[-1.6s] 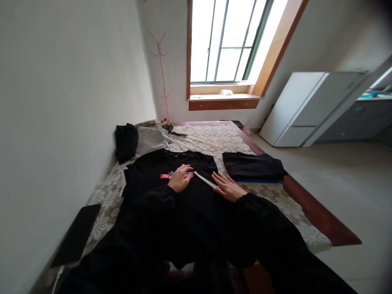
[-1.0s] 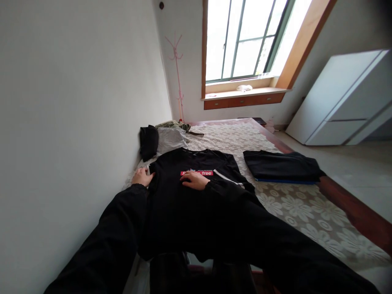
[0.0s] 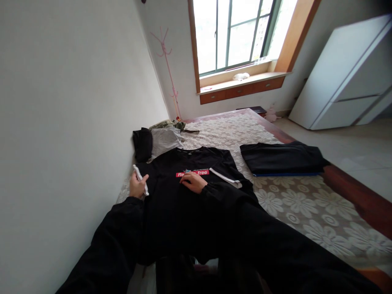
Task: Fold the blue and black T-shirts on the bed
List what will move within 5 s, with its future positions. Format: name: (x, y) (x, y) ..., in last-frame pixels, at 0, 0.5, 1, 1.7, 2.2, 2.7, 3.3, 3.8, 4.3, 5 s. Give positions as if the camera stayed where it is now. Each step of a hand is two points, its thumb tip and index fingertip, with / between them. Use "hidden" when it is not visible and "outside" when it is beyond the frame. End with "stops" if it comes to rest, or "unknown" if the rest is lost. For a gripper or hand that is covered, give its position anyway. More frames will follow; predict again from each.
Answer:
left hand: (147, 176)/(144, 171) (177, 210)/(179, 203) (155, 209)/(157, 204) (147, 197)/(147, 194) (143, 197)/(144, 195) (168, 163)/(168, 161) (160, 160)/(159, 162) (158, 159)/(157, 159) (172, 175)/(171, 167) (170, 170)/(166, 164)
right hand: (182, 183)/(180, 184) (180, 190)/(174, 182) (179, 194)/(174, 183) (179, 194)/(174, 183) (179, 194)/(174, 184) (180, 195)/(174, 184) (179, 194)/(174, 184) (179, 194)/(174, 184) (179, 194)/(173, 184) (196, 171)/(190, 168)

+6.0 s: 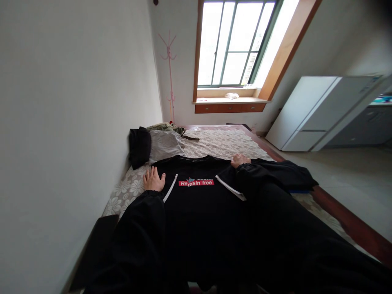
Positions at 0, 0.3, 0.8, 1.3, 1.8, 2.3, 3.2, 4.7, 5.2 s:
left hand: (163, 174)/(156, 167) (164, 173)/(157, 167) (169, 175)/(164, 168) (173, 177)/(168, 169) unknown
right hand: (232, 162)/(233, 162) (232, 161)/(232, 159) (224, 172)/(221, 172) (223, 172)/(221, 174) (220, 178)/(216, 175) (215, 182)/(212, 171) (223, 186)/(226, 186) (215, 182)/(213, 171) (215, 182)/(214, 171)

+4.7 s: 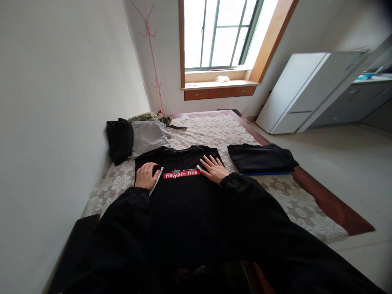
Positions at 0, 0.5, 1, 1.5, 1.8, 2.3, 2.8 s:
left hand: (158, 170)/(158, 166) (160, 171)/(158, 163) (161, 171)/(159, 163) (157, 150)/(159, 148) (159, 148)/(159, 149) (158, 147)/(158, 147) (161, 152)/(161, 149)
right hand: (201, 171)/(199, 161) (201, 172)/(200, 161) (200, 171)/(199, 161) (198, 145)/(198, 146) (195, 146)/(195, 146) (198, 146)/(198, 146) (195, 150)/(194, 147)

